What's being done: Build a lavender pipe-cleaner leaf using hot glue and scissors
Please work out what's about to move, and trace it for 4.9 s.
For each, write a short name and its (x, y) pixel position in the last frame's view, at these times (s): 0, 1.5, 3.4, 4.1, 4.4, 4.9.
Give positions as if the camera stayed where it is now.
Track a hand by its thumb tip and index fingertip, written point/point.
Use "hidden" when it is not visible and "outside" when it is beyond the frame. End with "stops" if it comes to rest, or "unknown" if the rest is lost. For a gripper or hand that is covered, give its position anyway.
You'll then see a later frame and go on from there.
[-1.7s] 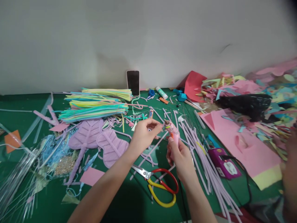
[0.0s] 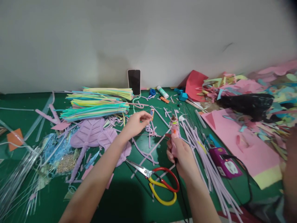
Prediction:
pink hot glue gun: (175, 131) (164, 125) (145, 129) (148, 130) stops
lavender pipe-cleaner leaf: (112, 146) (115, 147) (127, 149) stops
left hand: (151, 121)/(153, 120) (108, 134)/(105, 132) (117, 126)/(114, 125) stops
right hand: (170, 132)/(168, 138) (152, 133)/(161, 136) (144, 132)/(141, 133) (149, 131)/(142, 133) (149, 130)/(141, 134) (142, 142)/(144, 134)

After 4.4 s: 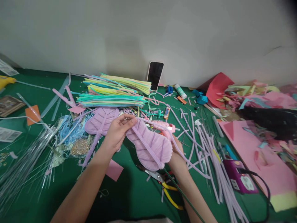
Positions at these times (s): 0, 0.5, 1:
right hand: (167, 128)/(157, 131) (158, 139)/(159, 132) (158, 140)/(160, 132)

